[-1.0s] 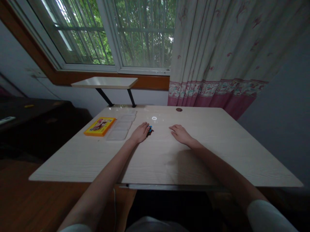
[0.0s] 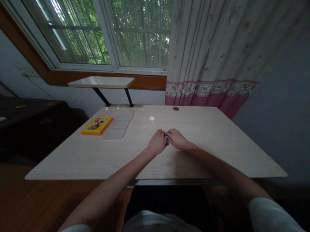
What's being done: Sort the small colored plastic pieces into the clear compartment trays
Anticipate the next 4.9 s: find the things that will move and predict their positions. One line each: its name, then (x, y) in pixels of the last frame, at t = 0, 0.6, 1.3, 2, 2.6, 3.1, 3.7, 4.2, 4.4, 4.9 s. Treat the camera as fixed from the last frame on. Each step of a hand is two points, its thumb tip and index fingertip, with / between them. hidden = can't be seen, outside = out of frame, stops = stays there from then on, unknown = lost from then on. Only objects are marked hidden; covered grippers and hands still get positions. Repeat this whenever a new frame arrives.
yellow-orange hinged case: (97, 125) (97, 125) (97, 125) (97, 125) hidden hidden (145, 120) (153, 126) (150, 127) (150, 129)
right hand: (167, 138)/(165, 135) (177, 137)/(173, 135) (174, 139)/(169, 136) (174, 138)/(170, 137) (175, 139)/(172, 138) (176, 138)/(173, 137) (177, 137)/(174, 136) (171, 131)/(167, 126) (162, 130)/(160, 123) (162, 135)/(161, 127)

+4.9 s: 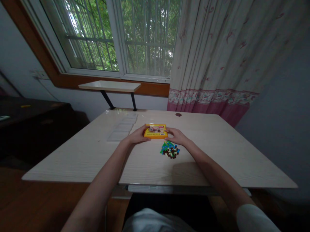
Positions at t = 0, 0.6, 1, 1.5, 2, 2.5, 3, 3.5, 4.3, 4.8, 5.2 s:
clear hinged plastic box: (117, 137) (117, 137) (117, 137) (119, 134) (121, 132) (170, 130) (171, 129) (171, 132) (176, 132) (176, 132) (173, 129)
left hand: (150, 140)/(152, 127) (150, 139)/(144, 120) (148, 140)/(148, 127) (138, 131)/(135, 122) (131, 132)/(120, 122) (172, 134)/(166, 121) (169, 131)/(166, 123) (173, 137)/(167, 125) (173, 138)/(168, 124) (169, 134)/(165, 124) (168, 133)/(162, 123)
right hand: (165, 139)/(165, 132) (166, 118)/(165, 118) (165, 123)/(164, 124) (171, 125)/(170, 128) (180, 129)/(178, 130) (171, 140)/(174, 124) (178, 133)/(175, 125) (174, 138)/(172, 131) (186, 125)/(182, 127) (185, 123)/(181, 123) (176, 135)/(180, 121)

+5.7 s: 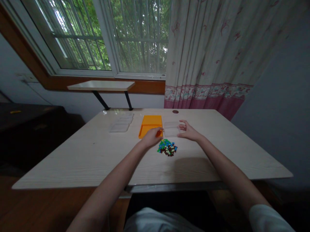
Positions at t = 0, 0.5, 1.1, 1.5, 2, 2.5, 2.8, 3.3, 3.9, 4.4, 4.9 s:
clear hinged plastic box: (172, 129) (168, 128) (167, 129) stops
clear hinged plastic box: (119, 128) (119, 128) (119, 128) (119, 128) (119, 124) (169, 128) (170, 126) (166, 129) (166, 129) (171, 135) (168, 126)
left hand: (162, 138)/(164, 131) (159, 135)/(161, 132) (159, 136)/(161, 133) (137, 121)/(132, 119) (130, 119)/(120, 117) (171, 135)/(163, 123) (168, 131)/(161, 120) (169, 133)/(161, 122) (169, 132)/(163, 119) (164, 135)/(166, 125) (165, 131)/(159, 122)
right hand: (178, 136)/(180, 122) (173, 137)/(176, 123) (173, 137)/(175, 123) (174, 134)/(177, 122) (179, 125)/(181, 118) (166, 139)/(171, 121) (171, 133)/(177, 119) (171, 135)/(167, 128) (173, 131)/(169, 127) (180, 122)/(176, 122) (173, 133)/(176, 116)

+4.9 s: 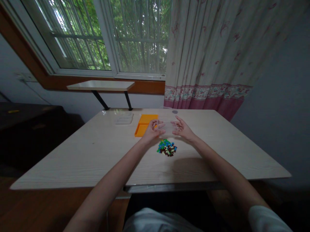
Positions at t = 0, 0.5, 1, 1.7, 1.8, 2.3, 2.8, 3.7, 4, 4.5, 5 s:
clear hinged plastic box: (168, 126) (186, 127) (181, 129) stops
clear hinged plastic box: (124, 121) (124, 121) (124, 121) (124, 121) (124, 121) (121, 124) (161, 129) (168, 135) (167, 135) (165, 134) (172, 138)
left hand: (165, 132)/(159, 122) (159, 136)/(159, 132) (157, 135)/(158, 134) (156, 132)/(156, 129) (148, 125)/(148, 123) (123, 128)/(120, 123) (157, 130)/(156, 123) (170, 140)/(165, 125) (170, 139)/(165, 123) (168, 138)/(163, 121) (166, 143)/(167, 129)
right hand: (172, 133)/(175, 116) (192, 131)/(193, 115) (187, 137)/(188, 121) (187, 137)/(189, 120) (187, 136)/(189, 120) (190, 129)/(191, 119) (182, 130)/(182, 119) (175, 141)/(171, 134) (176, 139)/(171, 135) (174, 137)/(169, 133) (183, 124)/(179, 128)

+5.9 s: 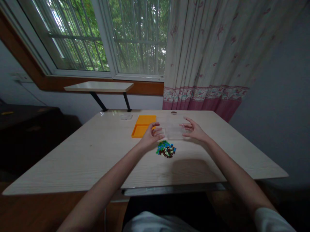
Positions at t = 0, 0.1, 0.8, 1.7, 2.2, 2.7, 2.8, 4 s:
clear hinged plastic box: (173, 129) (181, 127) (198, 130) stops
small clear hinged plastic box: (126, 117) (126, 117) (127, 118) (125, 119) (170, 132) (168, 136) (168, 136) (171, 134)
left hand: (163, 136)/(158, 125) (158, 131)/(154, 122) (126, 122)/(125, 119) (126, 120)/(122, 116) (170, 139)/(167, 127) (171, 141)/(167, 130) (171, 141)/(167, 130) (170, 140)/(162, 124)
right hand: (183, 135)/(185, 117) (189, 131)/(190, 115) (205, 135)/(202, 127) (205, 127)/(205, 118) (178, 139)/(174, 129) (174, 142)/(172, 136) (174, 142)/(172, 137) (174, 141)/(172, 129)

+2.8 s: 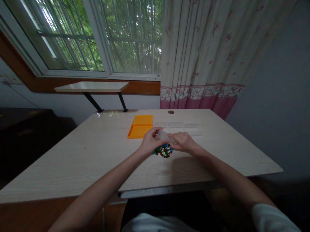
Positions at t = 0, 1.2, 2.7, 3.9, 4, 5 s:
small clear hinged plastic box: (163, 136) (167, 133) hidden (198, 129) stops
left hand: (167, 141)/(163, 129) (165, 140)/(158, 124) (148, 136)/(148, 137) (156, 143)/(158, 143) stops
right hand: (169, 142)/(168, 137) (169, 141)/(168, 129) unknown

